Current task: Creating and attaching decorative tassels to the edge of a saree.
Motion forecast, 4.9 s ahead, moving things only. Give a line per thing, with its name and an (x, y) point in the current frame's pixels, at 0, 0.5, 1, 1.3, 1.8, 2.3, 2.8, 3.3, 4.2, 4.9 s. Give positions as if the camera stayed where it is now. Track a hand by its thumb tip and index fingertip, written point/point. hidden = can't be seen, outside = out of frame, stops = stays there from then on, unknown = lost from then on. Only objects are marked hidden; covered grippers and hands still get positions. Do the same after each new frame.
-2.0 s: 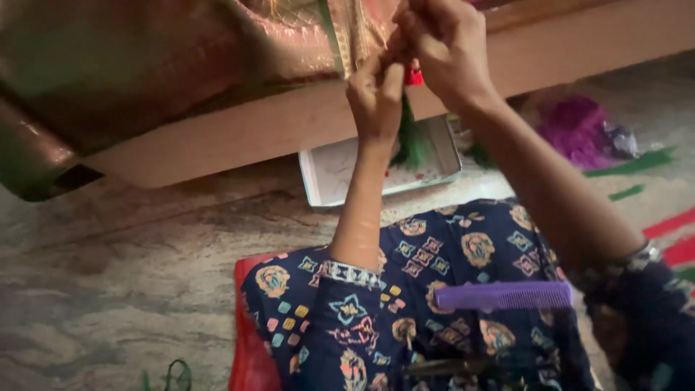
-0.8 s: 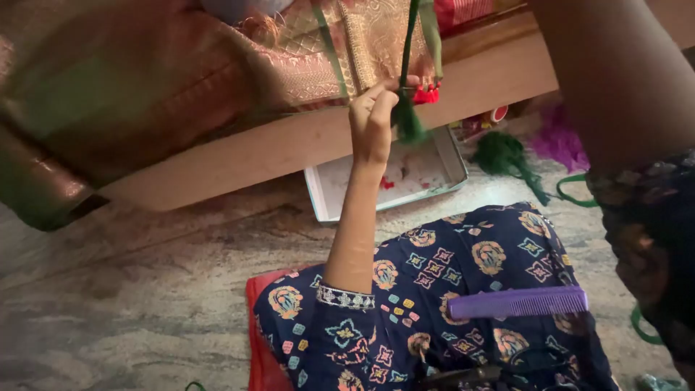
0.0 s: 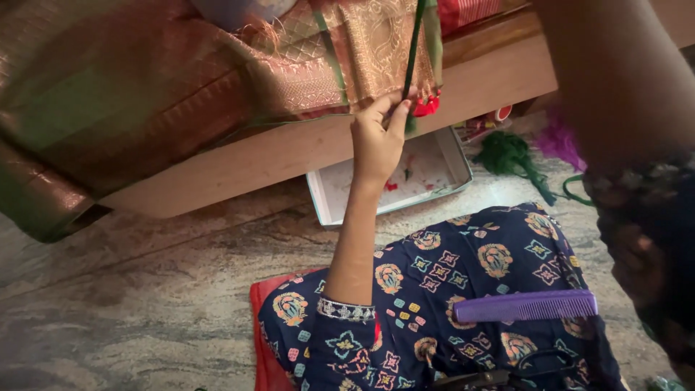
green thread bundle: (410, 71) (413, 144) (390, 154) (380, 122) (380, 126) (378, 153) (397, 145) (405, 151) (403, 149) (403, 164)
purple comb: (526, 307) (526, 307) (526, 307) (526, 307) (526, 307) (521, 310) (525, 174) (527, 135) (501, 172) (483, 194)
left hand: (406, 100)/(409, 86) (389, 104)/(375, 109) (385, 115)/(371, 124) (380, 121)/(371, 120) (377, 109)/(385, 118) (379, 111)/(386, 117) (394, 112)/(402, 117) (398, 113)/(404, 114) (397, 114)/(405, 124) (397, 115)/(409, 124)

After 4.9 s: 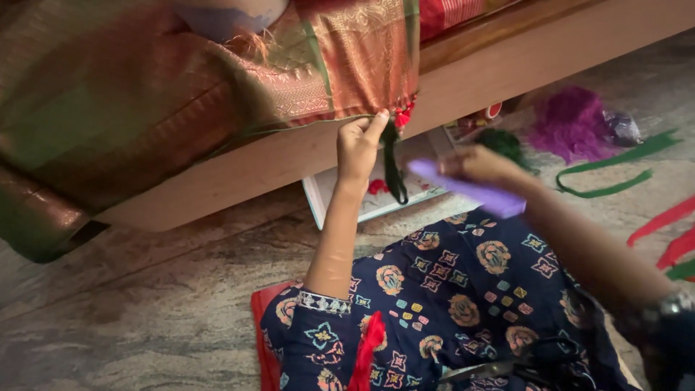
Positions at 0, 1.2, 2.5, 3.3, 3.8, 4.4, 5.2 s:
green thread bundle: (391, 161) (383, 143) hidden (374, 126) (368, 123) (377, 160) (377, 154)
purple comb: (467, 188) (437, 322) stops
left hand: (384, 113)/(396, 121) (375, 115)/(384, 122) (377, 129)/(376, 125) (372, 126)/(373, 124) (367, 122)/(366, 122) (368, 121)/(368, 122) (368, 115)/(366, 114)
right hand: (442, 177)/(437, 174) (384, 128)/(372, 131) (272, 36)/(270, 41) (369, 176)/(377, 186) unknown

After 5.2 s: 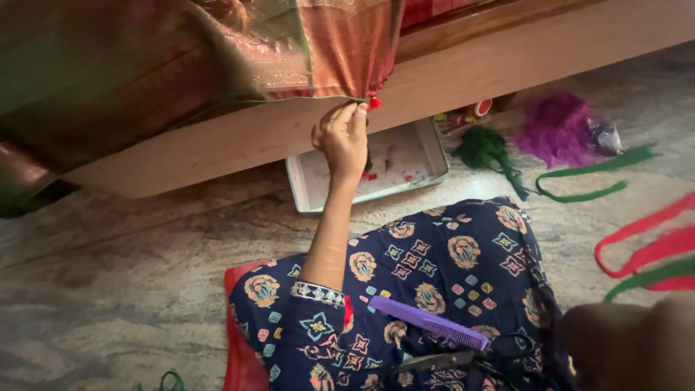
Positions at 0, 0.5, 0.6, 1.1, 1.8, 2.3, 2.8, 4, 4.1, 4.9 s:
green thread bundle: (368, 147) (365, 144) (365, 144) (365, 142) (379, 147) (367, 129) (371, 131) (371, 125) (372, 127) (370, 141)
thin gold thread: hidden hidden (387, 106) (367, 105) (351, 101) (363, 110) (357, 108) (358, 100) (352, 103) (369, 106)
right hand: (543, 217)/(528, 210) (426, 155)/(434, 158) (389, 105)/(387, 101) (375, 107)/(377, 100) (347, 87)/(356, 89) (367, 119)/(362, 107) (364, 103)/(349, 98) (376, 96)/(354, 91) (345, 91)/(336, 89) (383, 115)/(377, 107)

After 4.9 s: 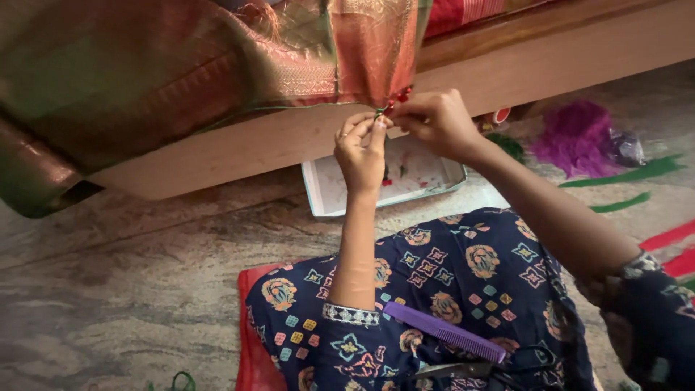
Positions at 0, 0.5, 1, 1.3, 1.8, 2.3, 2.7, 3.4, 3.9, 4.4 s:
green thread bundle: (386, 147) (392, 141) (399, 149) (395, 147) (398, 152) (395, 148) (409, 129) (415, 144) (422, 143) (422, 143)
left hand: (382, 121)/(386, 122) (382, 113)/(380, 115) (387, 116)/(386, 118) (383, 115)/(387, 120) (386, 114)/(385, 121) (389, 117)/(385, 121) (401, 120)/(401, 103) (388, 111)/(388, 105) (395, 111)/(392, 108) (375, 105)/(373, 107)
right hand: (399, 122)/(393, 114) (401, 113)/(391, 105) (403, 106)/(403, 106) (400, 138)/(400, 122) (396, 98)/(400, 95) (394, 108)/(392, 112) (396, 103)/(393, 104) (401, 108)/(402, 106) (400, 114)/(399, 104) (405, 115)/(408, 115)

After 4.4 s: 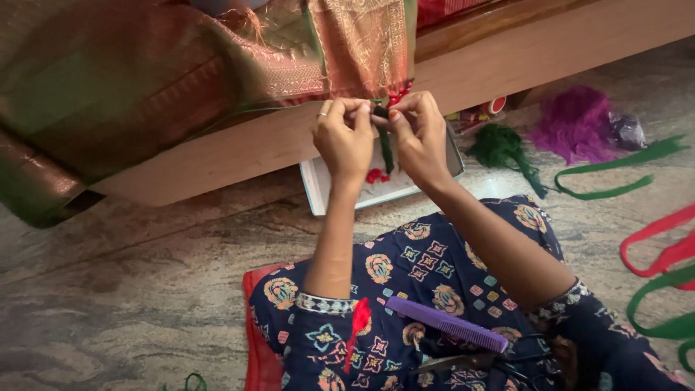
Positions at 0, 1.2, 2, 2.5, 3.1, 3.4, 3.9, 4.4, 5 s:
green thread bundle: (386, 141) (386, 141) (386, 141) (386, 141) (386, 141) (386, 141) (394, 135) (386, 145) (369, 130)
black-handled scissors: (486, 361) (486, 361) (486, 361) (486, 361) (486, 361) (486, 361) (486, 361) (486, 368) (505, 319)
thin gold thread: (379, 108) (376, 92) (379, 102) (381, 90) (377, 95) (373, 105) (377, 100) (367, 99) (358, 98)
left hand: (364, 102)/(362, 105) (375, 101)/(368, 99) (371, 99)/(370, 99) (364, 89)/(382, 103) (368, 76)/(374, 102) (353, 89)/(368, 101) (374, 113)/(359, 108) (376, 99)/(354, 109) (353, 104)/(354, 111)
right hand: (394, 111)/(397, 111) (383, 96)/(381, 91) (384, 110)/(384, 106) (406, 85)/(408, 84) (392, 89)/(393, 90) (392, 103)/(394, 102) (478, 326)/(480, 325) outside/(512, 362) (535, 367)/(531, 333)

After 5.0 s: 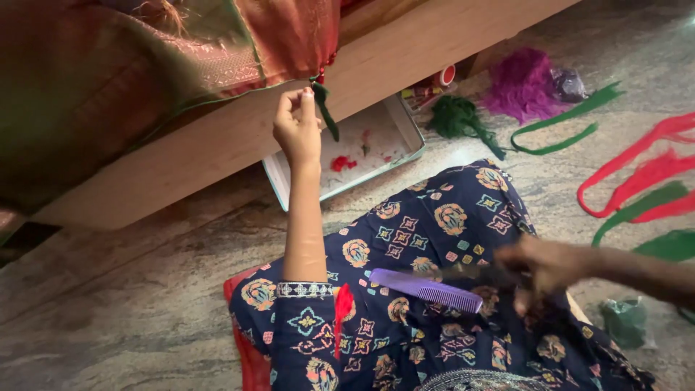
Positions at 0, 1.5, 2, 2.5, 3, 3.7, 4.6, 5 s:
green thread bundle: (325, 111) (334, 122) (324, 110) (336, 126) (330, 121) (333, 126) (334, 133) (333, 137)
black-handled scissors: (483, 274) (395, 137) (419, 141) (427, 130) (425, 101) (400, 92) (394, 98) (395, 101)
left hand: (308, 90)/(311, 97) (311, 101)/(313, 104) (305, 95)/(300, 88) (316, 85)/(331, 91) (323, 97)/(337, 100) (326, 107)/(340, 108) stops
right hand: (520, 315)/(512, 285) (419, 165)/(432, 171) (446, 164)/(452, 173) (459, 158)/(471, 164) (479, 143)/(503, 123) (448, 132)/(450, 96) (447, 138)/(455, 107) (450, 140)/(464, 110)

